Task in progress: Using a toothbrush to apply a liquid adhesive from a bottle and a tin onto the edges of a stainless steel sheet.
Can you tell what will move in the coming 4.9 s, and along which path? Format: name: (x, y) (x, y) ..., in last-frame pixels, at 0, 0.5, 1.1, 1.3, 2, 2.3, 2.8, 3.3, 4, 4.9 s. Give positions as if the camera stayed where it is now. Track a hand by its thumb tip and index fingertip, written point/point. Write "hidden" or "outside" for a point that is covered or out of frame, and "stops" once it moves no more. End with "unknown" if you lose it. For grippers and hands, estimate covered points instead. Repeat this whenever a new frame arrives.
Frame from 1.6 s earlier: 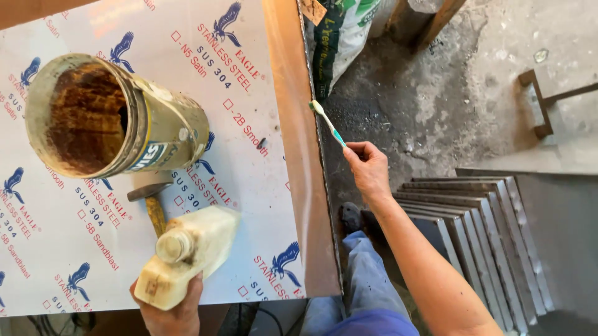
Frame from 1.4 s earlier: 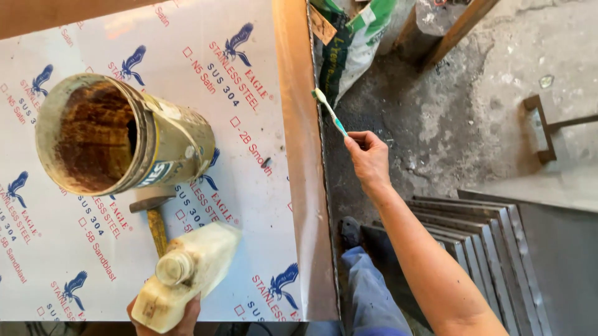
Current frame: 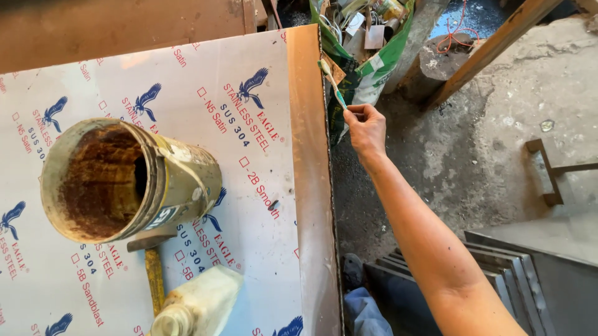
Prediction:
white and green toothbrush: (336, 91) (343, 187) outside outside outside outside stops
right hand: (345, 111)/(346, 110) (352, 208)/(353, 206) outside outside outside outside outside stops

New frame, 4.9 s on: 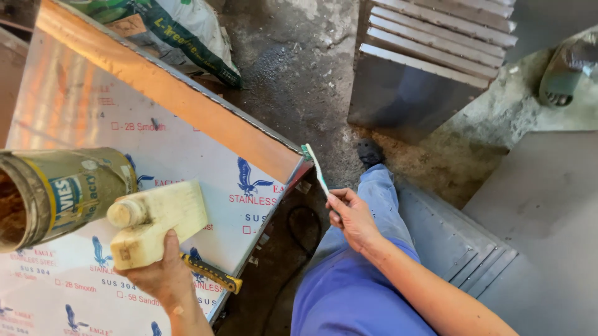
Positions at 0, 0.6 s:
white and green toothbrush: (320, 177) (257, 65)
stained white plastic bottle: (159, 224) (75, 195)
left hand: (171, 232)/(129, 244) (95, 201)/(56, 223)
right hand: (332, 197)/(331, 196) (278, 80)/(277, 79)

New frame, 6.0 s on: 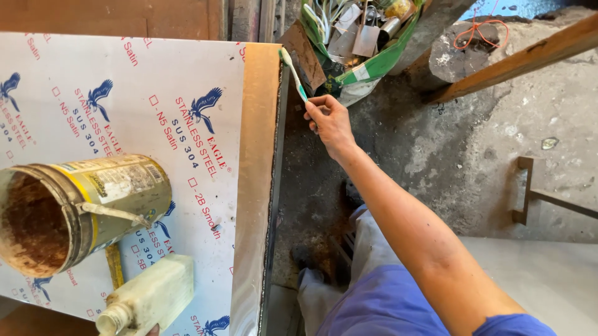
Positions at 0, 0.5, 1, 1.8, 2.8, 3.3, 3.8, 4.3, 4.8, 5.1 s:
white and green toothbrush: (299, 85) (295, 175) (289, 189) (281, 210) outside outside outside outside outside outside
right hand: (307, 103)/(307, 105) (304, 192)/(303, 190) (296, 205)/(297, 203) (287, 224)/(288, 223) outside outside outside outside outside outside

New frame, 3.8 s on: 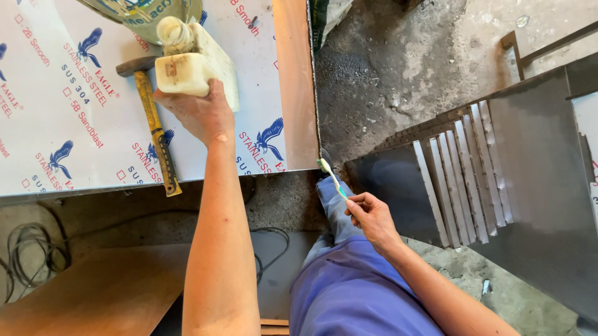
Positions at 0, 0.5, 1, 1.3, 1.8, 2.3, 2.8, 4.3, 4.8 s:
white and green toothbrush: (338, 188) (345, 165) (331, 162) (351, 160) (229, 121) outside outside outside outside
stained white plastic bottle: (196, 65) (191, 67) (182, 65) (160, 73) (33, 258) outside outside hidden hidden
left hand: (212, 81)/(155, 82) (208, 82)/(164, 80) (206, 83)/(159, 81) (190, 91)/(147, 90) (67, 271)/(7, 274) outside outside unknown
right hand: (348, 203)/(347, 204) (368, 160)/(367, 156) (348, 156)/(349, 157) (366, 158)/(368, 152) (250, 144)/(256, 130) outside outside outside outside

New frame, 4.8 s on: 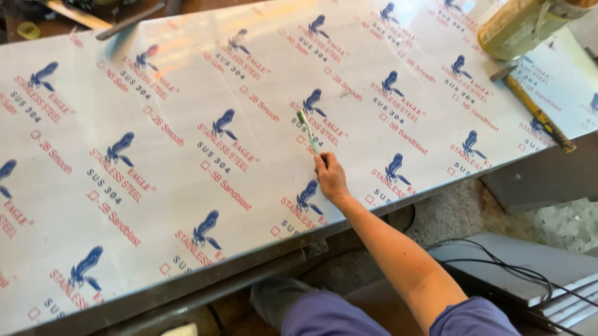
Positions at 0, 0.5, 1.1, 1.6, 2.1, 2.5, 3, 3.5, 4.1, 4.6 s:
white and green toothbrush: (311, 139) (265, 168) (198, 210) (203, 251) (168, 285) (193, 264) (206, 287) (193, 268) (172, 327) outside
right hand: (318, 156)/(318, 161) (397, 152)/(395, 158) (212, 223)/(217, 224) (214, 271)/(223, 263) (188, 302)/(186, 290) (207, 279)/(208, 272) (215, 302)/(218, 295) (203, 287)/(206, 280) outside outside

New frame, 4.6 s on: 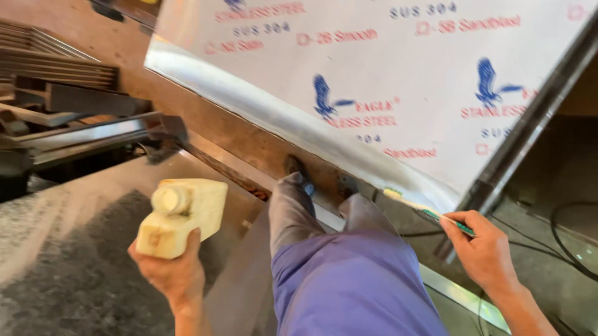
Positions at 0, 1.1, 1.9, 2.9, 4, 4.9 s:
white and green toothbrush: (425, 210) (268, 74) (275, 84) (275, 89) (306, 113) (274, 81)
stained white plastic bottle: (182, 217) (226, 220) (226, 203) (213, 190) (222, 199) (214, 201)
left hand: (196, 228)/(151, 233) (239, 228)/(208, 230) (239, 213)/(210, 212) (227, 201)/(197, 199) (234, 210)/(204, 207) (228, 210)/(197, 210)
right hand: (446, 221)/(449, 216) (284, 74)/(291, 70) (291, 91)/(300, 92) (291, 98)/(301, 97) (321, 120)/(329, 120) (290, 79)/(300, 76)

